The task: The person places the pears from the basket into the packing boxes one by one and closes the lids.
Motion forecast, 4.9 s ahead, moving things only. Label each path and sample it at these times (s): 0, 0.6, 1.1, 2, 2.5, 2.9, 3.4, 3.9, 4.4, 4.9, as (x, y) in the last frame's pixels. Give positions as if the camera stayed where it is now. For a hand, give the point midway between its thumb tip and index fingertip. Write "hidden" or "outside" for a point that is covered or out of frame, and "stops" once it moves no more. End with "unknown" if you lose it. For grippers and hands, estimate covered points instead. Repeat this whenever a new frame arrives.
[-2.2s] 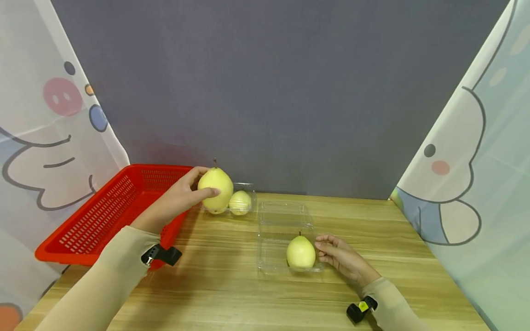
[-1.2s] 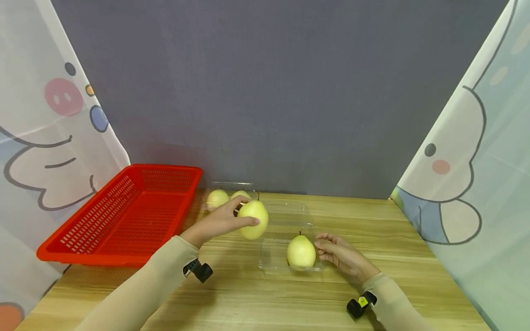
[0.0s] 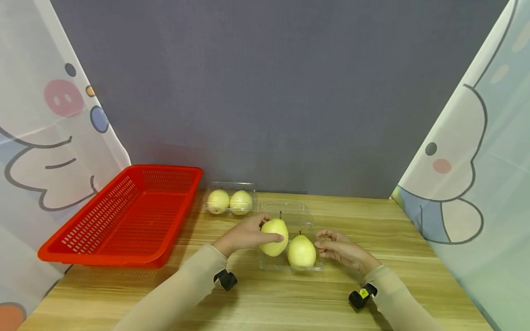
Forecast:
yellow pear: (274, 237) (278, 245) (278, 248) (277, 247) (276, 244) stops
left hand: (277, 236) (283, 244) (283, 252) (282, 249) (281, 244) (281, 229) (272, 219) (260, 218) stops

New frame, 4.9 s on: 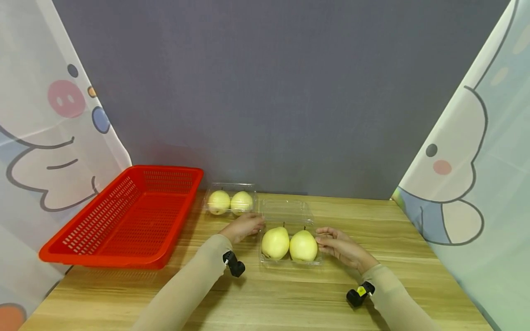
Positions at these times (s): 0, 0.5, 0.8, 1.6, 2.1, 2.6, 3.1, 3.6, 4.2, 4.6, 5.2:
left hand: (262, 220) (261, 218) (262, 215) (262, 214) (262, 214) (261, 210) (261, 202) (261, 199) (261, 200) (257, 202) (259, 207)
right hand: (318, 242) (319, 241) (319, 241) (320, 233) (318, 217) (317, 213) (319, 209) (321, 205) (324, 205) (325, 208) (326, 211)

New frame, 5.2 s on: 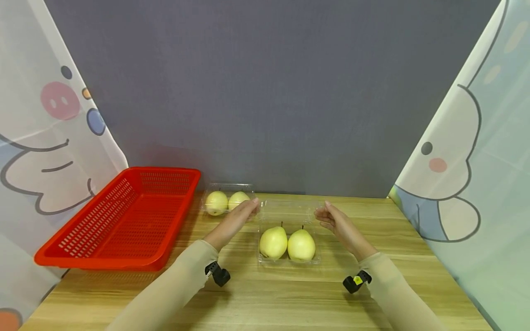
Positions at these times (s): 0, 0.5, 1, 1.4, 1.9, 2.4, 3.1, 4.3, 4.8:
left hand: (257, 207) (257, 210) (258, 217) (259, 225) (260, 232) (260, 240) (260, 242) (257, 255) (257, 255)
right hand: (323, 210) (323, 213) (323, 219) (322, 226) (321, 232) (319, 240) stops

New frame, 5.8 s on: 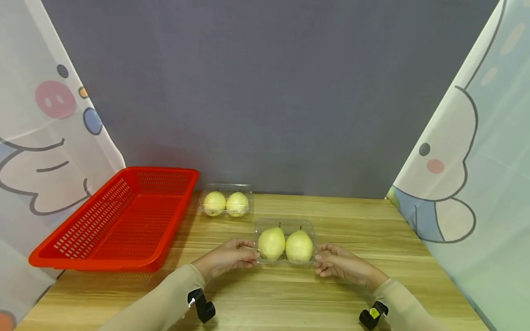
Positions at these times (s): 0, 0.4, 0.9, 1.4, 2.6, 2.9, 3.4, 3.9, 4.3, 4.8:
left hand: (255, 256) (256, 258) (256, 262) (257, 262) (256, 261) (255, 262) (255, 259) (255, 256) (255, 254) (256, 245)

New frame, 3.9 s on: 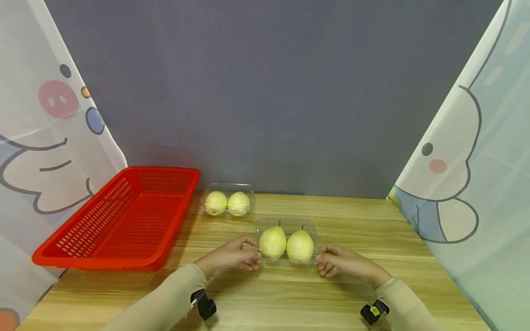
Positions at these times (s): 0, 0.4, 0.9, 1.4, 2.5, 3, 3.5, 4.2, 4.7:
yellow pear: (272, 242) (272, 242) (272, 242) (272, 242) (274, 241) (274, 237) (275, 230) (274, 221) (274, 216)
clear plastic clamshell box: (287, 242) (286, 242) (287, 241) (286, 241) (287, 241) (286, 236) (287, 229) (286, 222) (285, 216)
yellow pear: (300, 246) (300, 246) (300, 246) (300, 246) (300, 246) (299, 240) (299, 233) (298, 226) (296, 219)
left hand: (257, 256) (256, 253) (257, 245) (265, 246) (270, 248) (271, 242) (271, 233) (270, 225) (269, 218)
right hand: (319, 264) (320, 249) (318, 248) (313, 251) (308, 254) (307, 248) (307, 239) (306, 230) (304, 223)

